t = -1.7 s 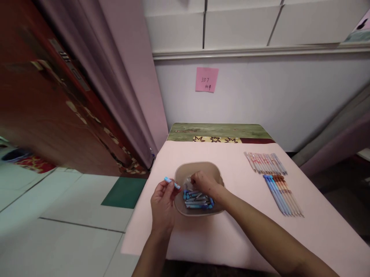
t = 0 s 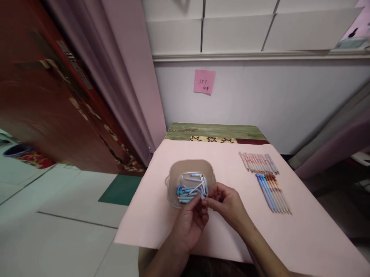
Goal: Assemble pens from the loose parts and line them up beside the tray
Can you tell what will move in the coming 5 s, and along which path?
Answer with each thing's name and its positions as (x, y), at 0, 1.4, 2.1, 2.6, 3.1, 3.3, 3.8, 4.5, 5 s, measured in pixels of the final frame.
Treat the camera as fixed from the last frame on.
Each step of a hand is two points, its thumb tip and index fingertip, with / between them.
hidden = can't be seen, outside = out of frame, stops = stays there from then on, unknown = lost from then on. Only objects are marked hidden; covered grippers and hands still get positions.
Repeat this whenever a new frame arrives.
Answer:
blue pen top section: (202, 195) (164, 183) (165, 183) (179, 182) (186, 184) (187, 186) (189, 191) (166, 172) (172, 167)
left hand: (201, 195)/(202, 195) (163, 183)/(164, 181) (164, 182)/(166, 180) (177, 182)/(178, 181) (186, 183)/(187, 183) (189, 185)/(189, 186) (190, 189)/(192, 188) (166, 172)/(167, 171) (173, 167)/(172, 168)
right hand: (203, 201)/(210, 200) (181, 179)/(181, 177) (187, 175)/(188, 172) (190, 175)/(191, 180) (193, 191)/(195, 195) (195, 193)/(197, 198) (197, 190)/(203, 196) (209, 173)/(207, 174) (204, 176)/(202, 177)

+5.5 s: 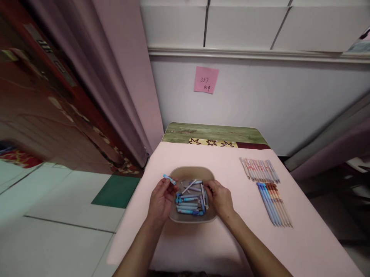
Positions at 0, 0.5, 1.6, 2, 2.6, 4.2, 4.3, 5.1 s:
blue pen top section: (169, 179) (171, 186) (162, 184) (163, 184) (161, 185) (170, 188) (167, 187) (174, 191)
left hand: (170, 180)/(170, 180) (171, 185)/(172, 183) (160, 184)/(163, 184) (161, 184)/(163, 184) (161, 185)/(162, 185) (169, 187)/(168, 187) (167, 187)/(166, 187) (174, 190)/(174, 190)
right hand: (207, 187)/(204, 188) (197, 184)/(194, 187) (198, 183)/(199, 184) (192, 188)/(191, 191) (196, 184)/(195, 184) (197, 199)/(196, 200) (202, 191)/(200, 191) unknown

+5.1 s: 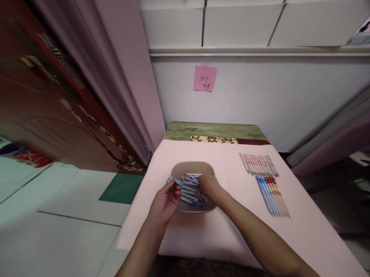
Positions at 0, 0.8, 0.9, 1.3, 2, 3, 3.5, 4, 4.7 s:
blue pen top section: (175, 182) (188, 183) (189, 184) (194, 184) (164, 179) (173, 183) (171, 182) (169, 184) (165, 184)
thin white pen refill: hidden (207, 184) (207, 188) (215, 183) (213, 161) hidden hidden hidden hidden
left hand: (175, 181)/(175, 180) (187, 183)/(187, 182) (190, 184)/(188, 182) (192, 186)/(189, 182) (160, 179)/(164, 176) (175, 186)/(175, 183) (172, 184)/(174, 181) (169, 185)/(171, 182) (166, 185)/(168, 182)

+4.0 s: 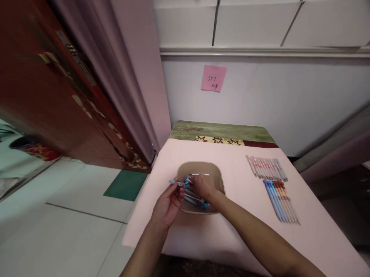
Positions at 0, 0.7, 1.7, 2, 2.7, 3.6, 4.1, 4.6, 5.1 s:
blue pen top section: (176, 183) (173, 183) (200, 182) (197, 183) (192, 183) (182, 183) (162, 182) (156, 182) (165, 183)
thin white pen refill: hidden hidden (216, 182) (208, 188) (209, 188) (197, 180) (176, 185) (171, 185) (179, 187)
left hand: (177, 184)/(179, 181) (174, 184)/(176, 181) (199, 181)/(201, 182) (197, 182)/(198, 183) (191, 186)/(194, 188) (183, 184)/(186, 182) (164, 183)/(167, 180) (158, 183)/(160, 180) (166, 184)/(169, 181)
right hand: (192, 184)/(193, 184) (190, 185)/(191, 188) (209, 183)/(207, 183) (207, 185)/(201, 184) (202, 189)/(198, 182) (203, 185)/(204, 191) (205, 179)/(205, 182) (196, 191)/(194, 193) (204, 185)/(202, 179)

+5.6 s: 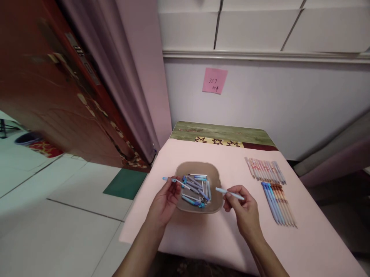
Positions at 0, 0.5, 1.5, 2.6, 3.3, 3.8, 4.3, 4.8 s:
blue pen top section: (169, 179) (177, 180) (186, 185) (190, 188) (185, 183) (190, 184) (200, 190) (192, 207)
thin white pen refill: (183, 185) (193, 188) hidden hidden hidden hidden hidden hidden
pale blue pen barrel: (230, 194) (216, 204) (208, 196) (207, 199) (203, 194) (209, 197) (216, 206) (208, 221)
left hand: (172, 181)/(174, 178) (179, 181)/(181, 178) (187, 185)/(191, 183) (196, 189)/(196, 188) (192, 185)/(192, 183) (198, 187)/(198, 185) (208, 196)/(209, 193) (205, 214)/(207, 212)
right hand: (226, 194)/(228, 195) (213, 207)/(215, 205) (213, 200)/(212, 198) (212, 204)/(209, 199) (207, 200)/(208, 199) (212, 203)/(214, 202) (221, 214)/(218, 210) (217, 227)/(207, 225)

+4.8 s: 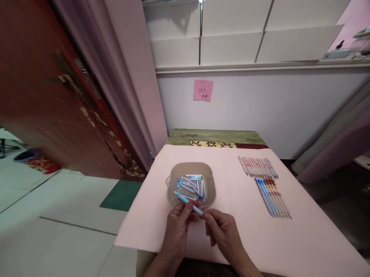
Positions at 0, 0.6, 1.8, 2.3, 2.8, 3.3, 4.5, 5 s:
blue pen top section: (182, 199) (188, 201) (219, 185) (202, 192) (201, 197) (206, 199) (280, 181) (256, 181)
pale blue pen barrel: (197, 210) (199, 215) (225, 201) (216, 209) (213, 212) (214, 214) (286, 196) (261, 193)
left hand: (193, 203)/(196, 202) (196, 204)/(198, 207) (189, 179)/(191, 177) (195, 184)/(196, 179) (197, 190)/(198, 184) (205, 190)/(203, 185) (195, 222)/(195, 221) (194, 223)/(195, 222)
right hand: (205, 214)/(197, 216) (200, 221)/(196, 218) (229, 207)/(224, 205) (223, 217)/(219, 216) (219, 220)/(215, 217) (216, 219)/(215, 217) (288, 197)/(287, 197) (264, 196)/(263, 198)

